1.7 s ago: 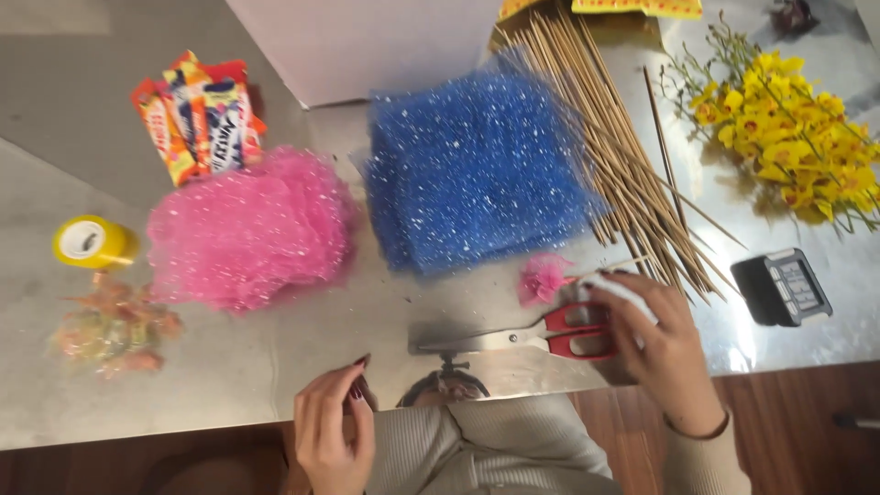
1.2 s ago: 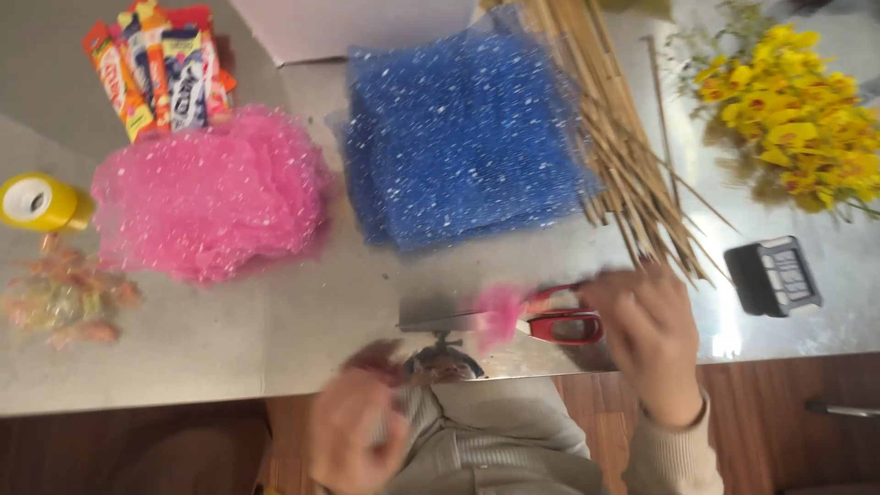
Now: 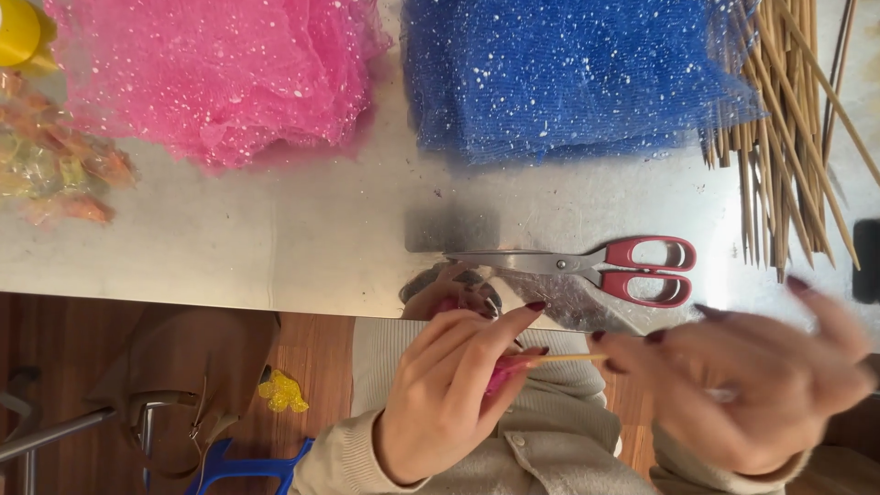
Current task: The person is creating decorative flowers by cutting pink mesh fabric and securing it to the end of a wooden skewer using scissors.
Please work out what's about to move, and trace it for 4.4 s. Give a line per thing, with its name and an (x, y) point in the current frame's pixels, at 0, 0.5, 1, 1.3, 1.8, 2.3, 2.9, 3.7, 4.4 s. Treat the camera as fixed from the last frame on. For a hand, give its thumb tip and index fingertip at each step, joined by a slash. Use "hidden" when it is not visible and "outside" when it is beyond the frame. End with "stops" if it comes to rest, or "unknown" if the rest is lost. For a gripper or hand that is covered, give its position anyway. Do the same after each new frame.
pink mesh flower: (500, 374) (526, 441) (516, 421) (527, 441) (536, 407) (478, 309) (464, 342) (465, 352) (461, 345)
wooden skewer: (571, 357) (595, 389) (577, 373) (585, 368) (553, 284) (419, 221) (353, 258) (352, 277) (345, 283)
red-handled scissors: (584, 264) (584, 264) (584, 264) (584, 264) (584, 264) (575, 261) (653, 394) (602, 394) (598, 390)
left hand: (535, 354)/(528, 313) (547, 452)/(581, 377) (545, 439)/(577, 351) (545, 448)/(600, 393) (528, 409)/(573, 383) (491, 319)/(500, 280) (476, 337)/(460, 290) (468, 343)/(464, 310) (472, 331)/(472, 301)
right hand: (607, 327)/(614, 325) (659, 306)/(622, 335) (634, 306)/(597, 323) (620, 310)/(598, 326) (631, 280)/(650, 231) (648, 281)/(653, 258) (665, 410)/(677, 381) (578, 420)/(640, 383) (572, 416)/(634, 389)

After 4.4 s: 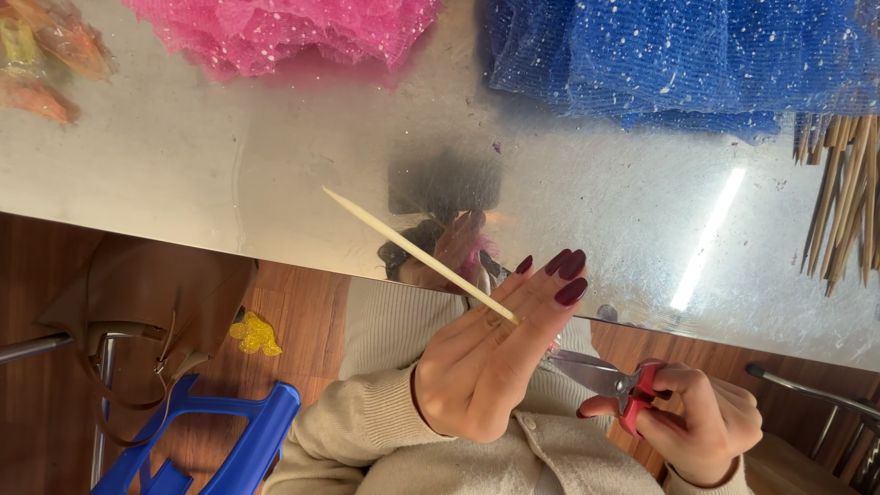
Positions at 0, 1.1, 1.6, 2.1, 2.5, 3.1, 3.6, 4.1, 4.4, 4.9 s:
pink mesh flower: (550, 346) (504, 381) (574, 342) (597, 243) (566, 196) (610, 229) (627, 267) (615, 275) (600, 271) (600, 280)
wooden skewer: (419, 254) (471, 335) (522, 307) (539, 245) (410, 277) (569, 369) (576, 409) hidden hidden hidden
red-handled scissors: (626, 386) (694, 358) (694, 337) (724, 327) (727, 331) (664, 383) (634, 395) stops
left hand: (560, 329)/(567, 294) (542, 302)/(573, 220) (519, 232)/(537, 233) (508, 203)/(532, 170) (537, 237)/(532, 228) (574, 352)/(609, 284) (573, 367)/(621, 338) (568, 380)/(619, 350) (582, 379)/(620, 345) (583, 388)/(625, 352)
right hand: (589, 408)/(659, 389) (662, 375)/(738, 364) (641, 341)/(706, 371) (656, 341)/(713, 360) (655, 349)/(712, 363) (606, 397)/(661, 395) (585, 417)/(648, 393) (592, 415)/(660, 396) stops

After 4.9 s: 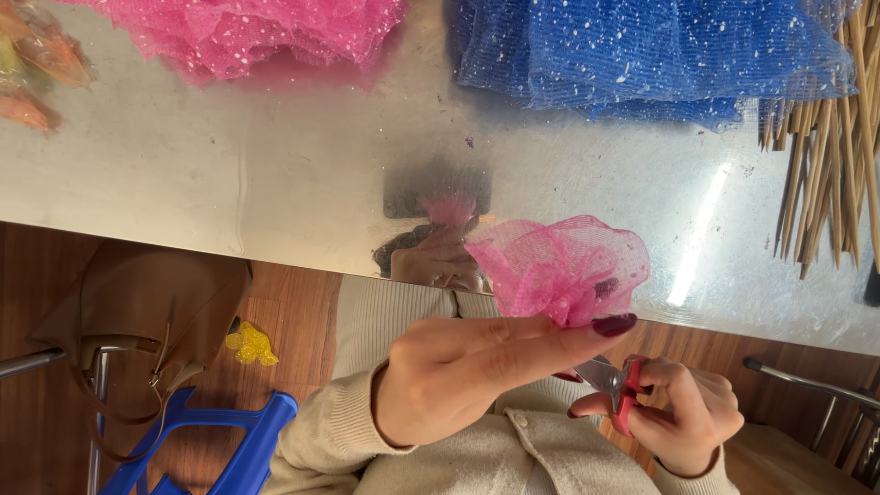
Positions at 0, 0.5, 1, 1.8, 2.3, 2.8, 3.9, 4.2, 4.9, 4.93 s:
pink mesh flower: (564, 268) (488, 244) (468, 279) (481, 334) (489, 369) (476, 329) (632, 281) (630, 276) (608, 298) (615, 308)
wooden skewer: hidden (527, 345) (583, 345) (702, 342) (637, 289) (649, 267) (719, 239) (712, 225) (705, 226) (719, 229)
red-handled scissors: (619, 385) (612, 382) (728, 345) (852, 320) (846, 300) (683, 370) (665, 247) stops
left hand: (551, 372)/(588, 335) (527, 338)/(558, 310) (579, 355)/(544, 303) (594, 382)/(613, 347) (531, 362)/(573, 340) (518, 315)/(538, 289) (647, 268)/(666, 240) (643, 256)/(663, 232) (634, 301)/(649, 256) (641, 307)/(656, 264)
right hand: (582, 405)/(642, 383) (570, 407)/(632, 376) (643, 374)/(671, 342) (715, 341)/(771, 308) (834, 325)/(768, 294) (676, 399)/(748, 363) outside outside (770, 333)/(750, 295) (775, 331)/(739, 282)

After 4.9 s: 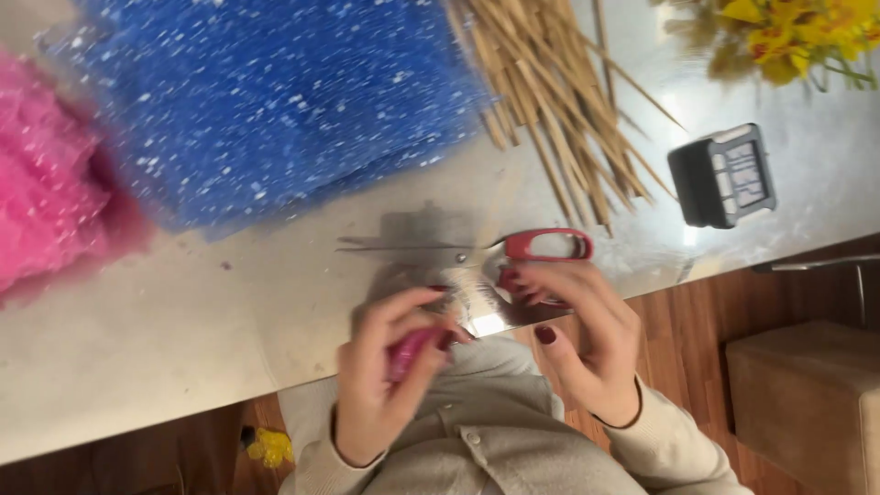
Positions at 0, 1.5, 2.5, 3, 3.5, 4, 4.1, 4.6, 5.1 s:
pink mesh flower: (413, 352) (411, 443) (397, 454) (385, 434) (338, 413) (329, 400) (329, 402) (329, 393) (320, 408)
wooden skewer: (481, 241) (334, 310) (266, 348) (229, 348) (144, 363) (90, 380) (83, 385) (59, 402) (18, 429)
red-handled scissors: (481, 257) (481, 257) (481, 257) (484, 256) (543, 266) (563, 380) (550, 379) (534, 381) (534, 383)
left hand: (442, 339)/(436, 296) (425, 433)/(424, 400) (415, 458)/(444, 424) (375, 434)/(405, 396) (352, 390)/(310, 358) (347, 373)/(289, 349) (349, 380)/(294, 352) (333, 385)/(294, 355) (328, 389)/(298, 363)
right hand: (548, 321)/(524, 278) (412, 338)/(422, 348) (360, 367)/(393, 367) (526, 275)/(519, 264) (600, 284)/(596, 261) (555, 401)/(596, 355) (529, 405)/(577, 363) (515, 402)/(558, 363) (509, 405)/(550, 367)

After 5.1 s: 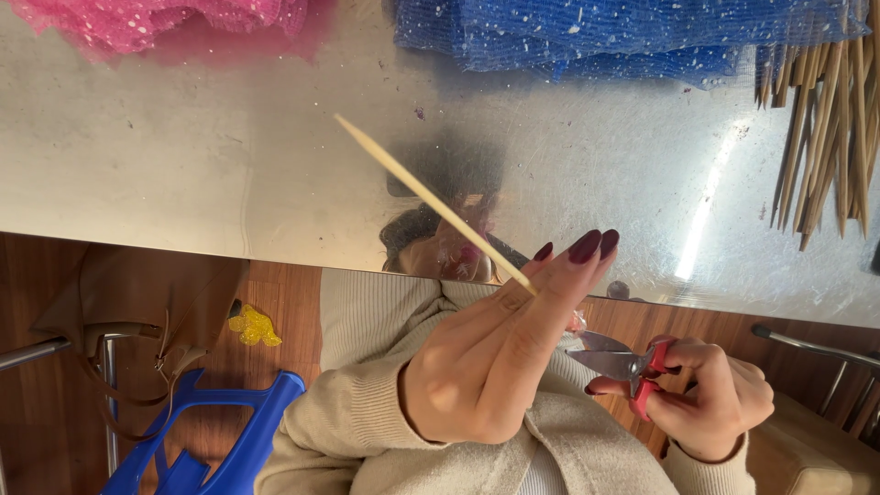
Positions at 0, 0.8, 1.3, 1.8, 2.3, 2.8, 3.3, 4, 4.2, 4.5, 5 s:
pink mesh flower: (573, 323) (570, 323) (535, 393) (449, 340) (505, 294) (399, 270) (435, 323) (449, 354) (444, 368) (450, 384) (450, 384)
wooden skewer: (436, 205) (438, 193) (411, 245) (488, 414) (581, 328) (617, 261) (596, 229) stops
red-handled scissors: (639, 368) (638, 369) (690, 373) (707, 349) (734, 301) (762, 272) (716, 360) (670, 370) (666, 380) (661, 385) (656, 381)
left hand: (570, 304)/(575, 263) (567, 325)/(581, 261) (503, 312)/(496, 279) (475, 346)/(448, 290) (542, 303)/(539, 269) (453, 279)/(404, 225) (447, 307)/(474, 295) (465, 331)/(482, 325) (473, 346)/(483, 343) (484, 344)/(483, 356) (478, 346)/(480, 356)
right hand: (604, 381)/(663, 359) (599, 381)/(665, 373) (647, 386)/(703, 357) (645, 359)/(670, 362) (632, 358)/(638, 330) (661, 297)/(687, 287) (712, 365)/(713, 378) (694, 364)/(724, 348) (680, 377)/(717, 361) (697, 376)/(702, 366) (708, 371)/(692, 371)

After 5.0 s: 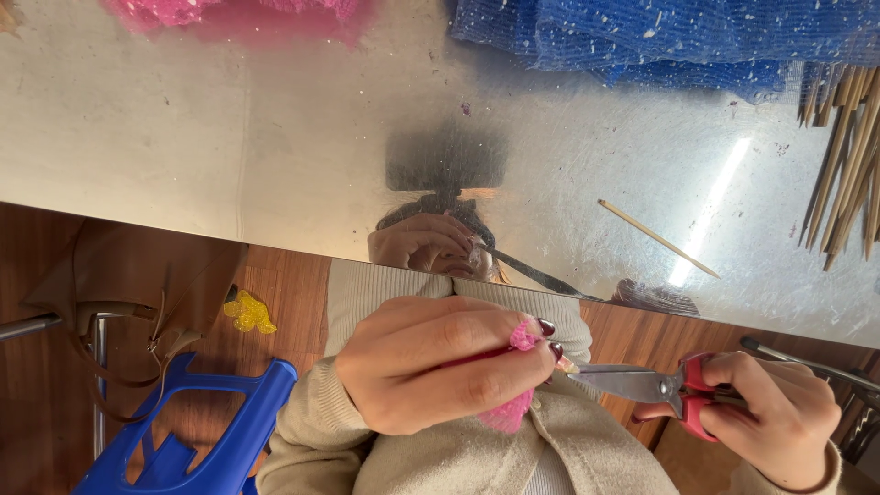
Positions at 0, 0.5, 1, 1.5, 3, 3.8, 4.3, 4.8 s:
pink mesh flower: (509, 388) (516, 379) (521, 360) (509, 343) (484, 350) (470, 379) (499, 375) (509, 367)
red-handled scissors: (672, 389) (663, 383) (661, 378) (669, 385) (670, 398) (670, 404) (665, 414) (658, 411)
left hand: (539, 350)/(541, 361) (538, 337)/(542, 353) (529, 346)/(562, 334) (515, 315)/(535, 322) (493, 367)/(535, 361) (489, 353)/(507, 385) (506, 386)/(507, 380) (511, 368)/(498, 374)
right hand: (725, 383)/(711, 382) (625, 410)/(706, 387) (623, 406)/(701, 388) (650, 388)/(708, 379) (668, 393)/(706, 388) (707, 387)/(722, 401) (660, 412)/(714, 409) (630, 446)/(709, 416)

